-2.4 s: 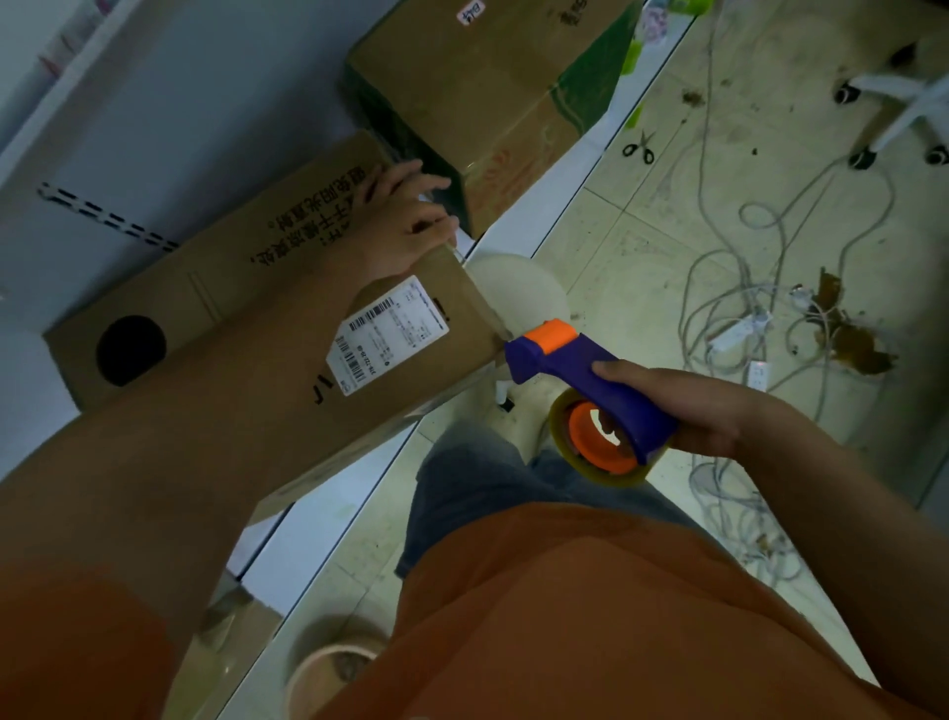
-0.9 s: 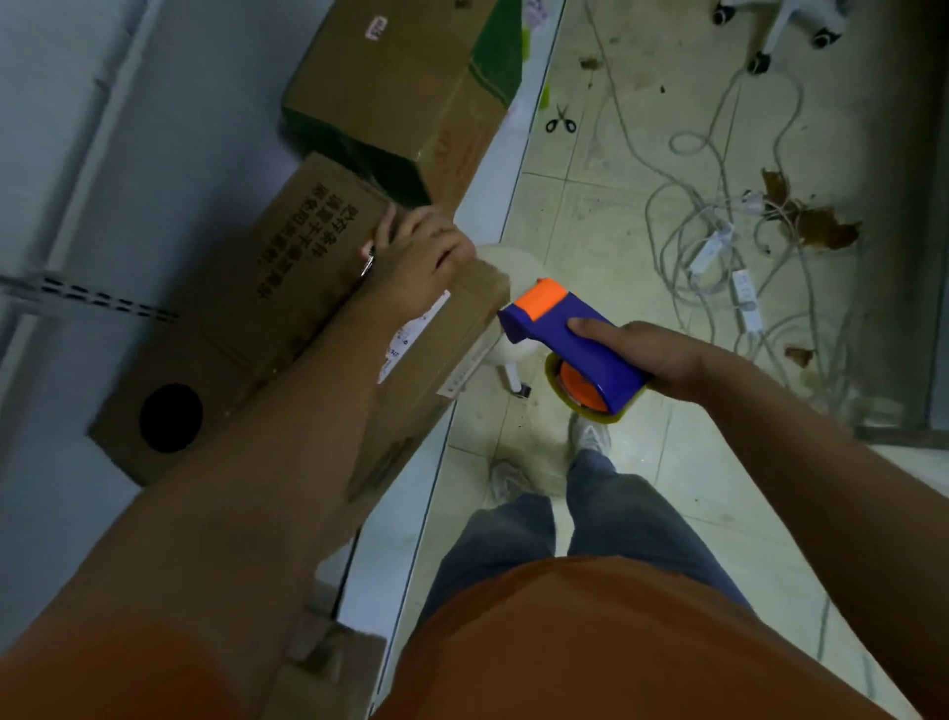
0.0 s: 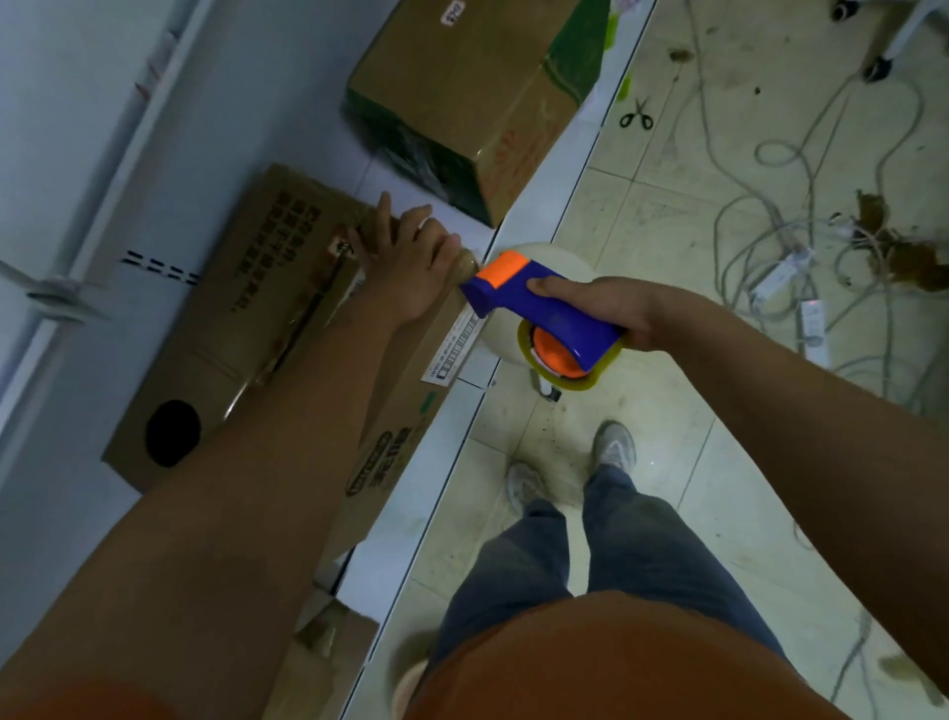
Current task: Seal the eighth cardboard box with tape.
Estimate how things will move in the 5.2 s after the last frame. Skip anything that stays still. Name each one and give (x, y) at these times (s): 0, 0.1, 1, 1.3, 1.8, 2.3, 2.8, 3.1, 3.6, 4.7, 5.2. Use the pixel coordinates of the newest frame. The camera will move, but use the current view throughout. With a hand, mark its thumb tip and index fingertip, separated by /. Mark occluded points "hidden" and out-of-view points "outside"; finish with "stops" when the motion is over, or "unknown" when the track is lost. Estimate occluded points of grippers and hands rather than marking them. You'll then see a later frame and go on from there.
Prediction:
blue and orange tape dispenser: (546, 316) (562, 317) (569, 405) (556, 379) (585, 377) (541, 431) (527, 396) (578, 376) (536, 393) outside outside
large cardboard box with black circle and white label: (289, 364) (294, 364) (294, 385) stops
left hand: (449, 249)/(441, 233) (454, 241)/(438, 238) (472, 260)/(444, 237) (465, 291)/(459, 221) (489, 242)/(553, 286) (417, 349)/(445, 318) (387, 306)/(405, 283) (435, 263)/(439, 248) (424, 389)/(426, 369) outside outside
right hand: (526, 285)/(544, 319) (548, 288)/(555, 324) (543, 390)/(591, 405) (543, 364)/(582, 390) (584, 394)/(616, 404) (563, 512)/(601, 450) (558, 460)/(596, 421) (600, 414)/(636, 420) (529, 394)/(569, 404) outside (397, 703)/outside

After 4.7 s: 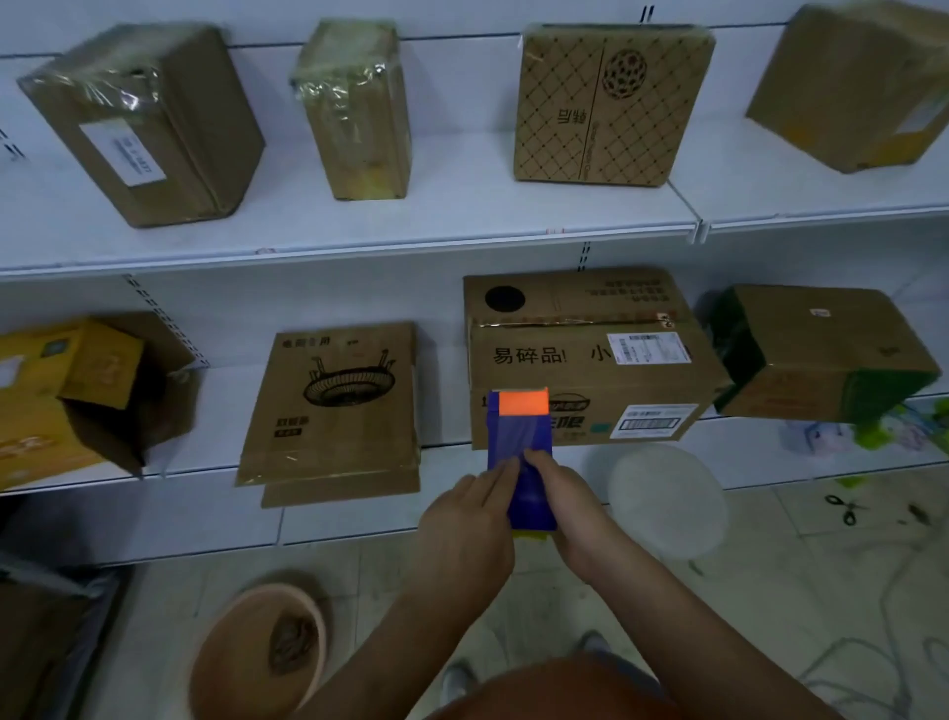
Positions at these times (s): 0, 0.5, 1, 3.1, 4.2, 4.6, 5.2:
blue and orange tape dispenser: (520, 457) (528, 464) (571, 399) (612, 408) (653, 403) (719, 429) (634, 471)
large cardboard box with black circle and white label: (587, 353) (587, 353) (587, 353) (588, 357) (527, 404) (573, 378) (581, 366)
left hand: (501, 540)/(514, 480) (492, 529)/(522, 476) (454, 382)/(453, 390) (502, 328)/(459, 308) (460, 468)/(451, 482) (547, 455)/(533, 445) (633, 502)/(619, 438)
right hand: (523, 450)/(505, 464) (538, 456)/(523, 480) (579, 396)/(572, 413) (614, 417)/(600, 419) (666, 404)/(648, 421) (739, 433)/(723, 451) (643, 454)/(638, 484)

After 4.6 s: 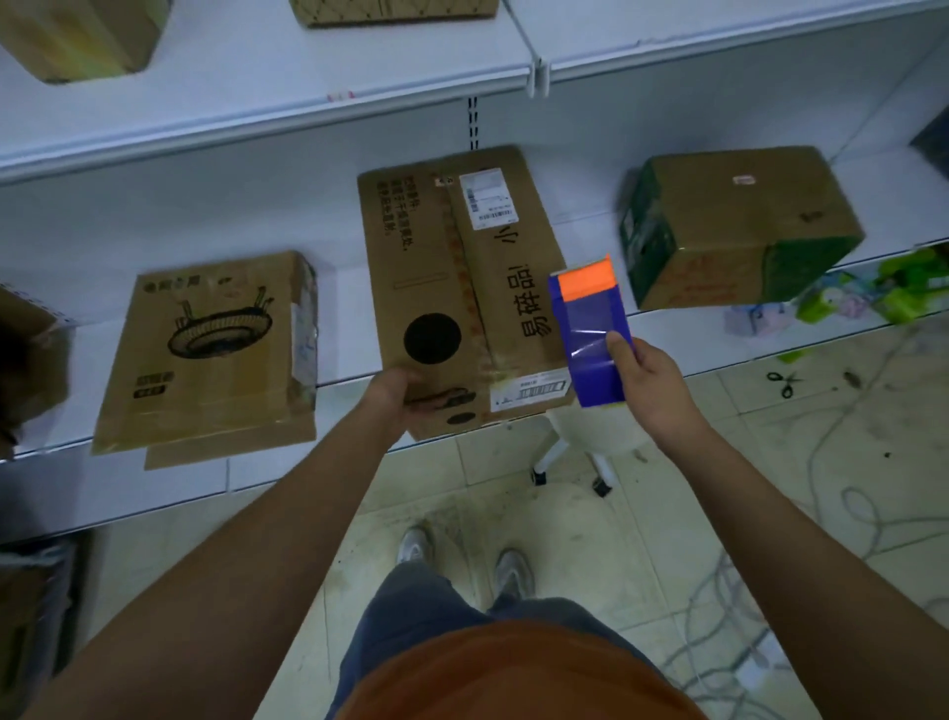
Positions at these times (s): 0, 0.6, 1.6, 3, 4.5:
blue and orange tape dispenser: (592, 333) (491, 393) (458, 411) (469, 391) (480, 400)
large cardboard box with black circle and white label: (464, 291) (478, 277) stops
left hand: (421, 383)/(412, 372) (486, 428)/(465, 359) (331, 416)/(324, 399) (371, 394)/(380, 416) (393, 389)/(422, 407)
right hand: (611, 335)/(596, 357) (494, 374)/(500, 406) (443, 406)/(480, 408) (448, 385)/(503, 375) (454, 398)/(499, 382)

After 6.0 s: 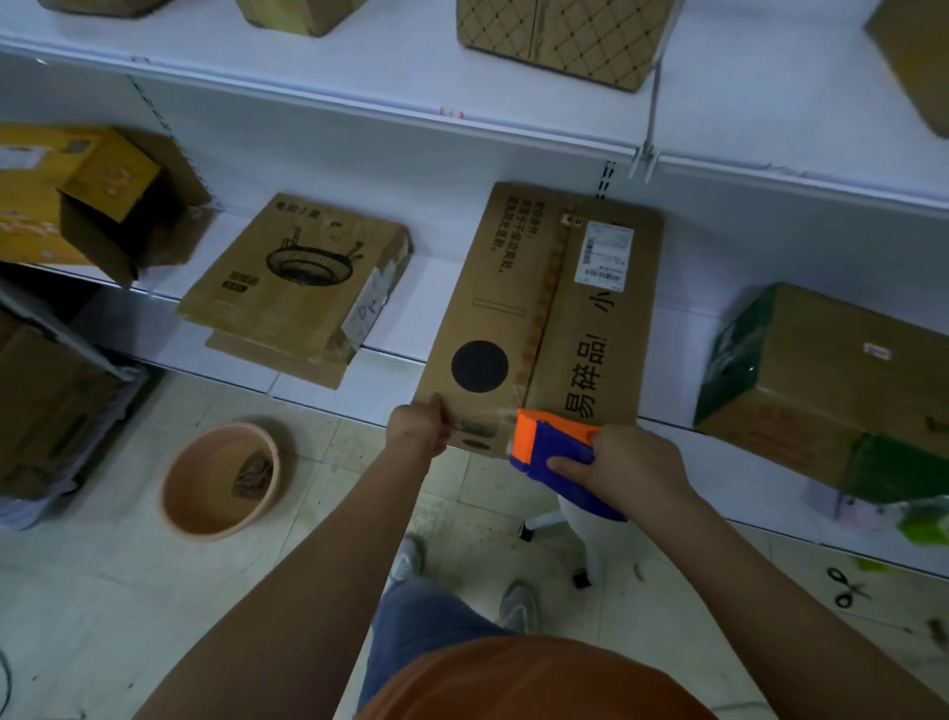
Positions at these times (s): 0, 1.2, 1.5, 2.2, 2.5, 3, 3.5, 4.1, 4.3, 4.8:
blue and orange tape dispenser: (568, 463) (594, 478) (719, 508) (698, 484) (714, 497) (680, 485) (726, 497) (750, 515) (745, 505) (742, 451)
left hand: (434, 392)/(441, 422) (491, 396)/(505, 425) (492, 400)/(495, 417) (600, 437)/(576, 419) (588, 448)/(616, 398) (620, 462)/(619, 371) (633, 484)/(619, 371) (628, 437)/(608, 352) (631, 426)/(614, 344) (722, 321)/(661, 326)
right hand: (547, 454)/(598, 466) (576, 478)/(626, 483) (705, 514)/(765, 522) (680, 481)/(732, 495) (705, 505)/(741, 506) (678, 483)/(710, 494) (705, 491)/(749, 517) (739, 518)/(783, 561) (748, 516)/(774, 545) (747, 463)/(753, 492)

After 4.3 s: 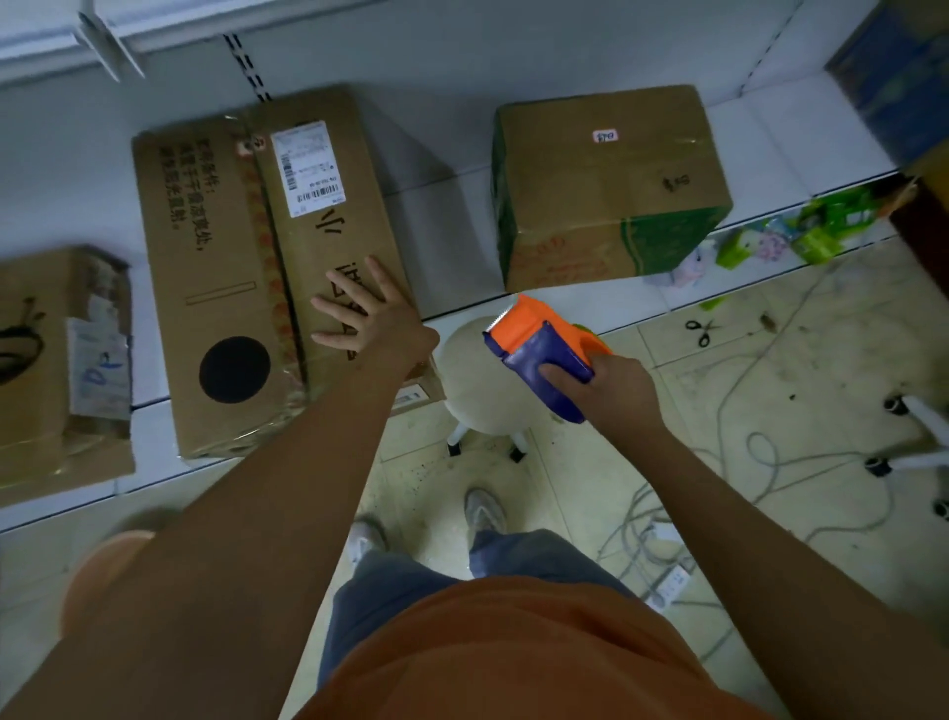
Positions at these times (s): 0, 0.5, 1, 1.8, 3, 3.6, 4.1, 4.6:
blue and orange tape dispenser: (543, 356) (487, 326) (367, 324) (387, 339) (376, 315) (425, 310) (419, 377) (435, 395)
large cardboard box with black circle and white label: (279, 275) (279, 275) (279, 275) (279, 275) (279, 275) (291, 285) (297, 304) (330, 302)
left hand: (428, 337)/(361, 266) (372, 210)/(363, 233) (253, 245)/(268, 254) (191, 259)/(201, 236) (339, 423)/(332, 338) (214, 415)/(214, 428) (162, 434)/(171, 417) (155, 415)/(157, 389)
right hand: (547, 365)/(580, 376) (484, 342)/(524, 353) (377, 348)/(408, 322) (386, 329)/(418, 363) (374, 307)/(369, 321) (418, 300)/(426, 316) (415, 370)/(410, 373) (431, 386)/(434, 383)

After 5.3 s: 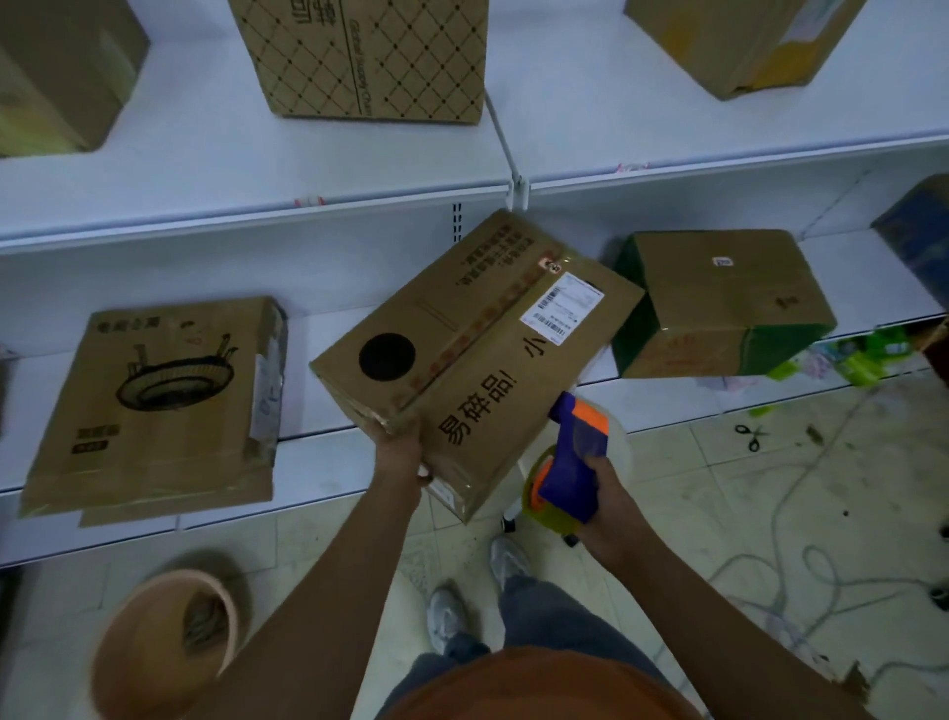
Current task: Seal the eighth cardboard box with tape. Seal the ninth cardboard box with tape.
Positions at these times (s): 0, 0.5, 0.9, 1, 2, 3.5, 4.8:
blue and orange tape dispenser: (571, 463) (554, 371) (434, 331) (372, 336) (252, 464) (160, 374) (91, 453)
large cardboard box with black circle and white label: (477, 356) (497, 333) (501, 316) stops
flat cardboard box with grill drawing: (160, 407) (160, 407) (160, 407) (160, 407) (169, 401) (166, 410) (209, 490)
left hand: (421, 408)/(400, 408) (418, 397)/(375, 406) (317, 397)/(320, 395) (277, 443)/(253, 430) (104, 521)/(121, 466) (100, 410)/(91, 356) (130, 499)/(120, 433)
right hand: (579, 455)/(562, 451) (557, 368)/(548, 380) (441, 336)/(433, 342) (373, 342)/(373, 351) (239, 457)/(261, 480) (165, 362)/(162, 376) (82, 390)/(100, 427)

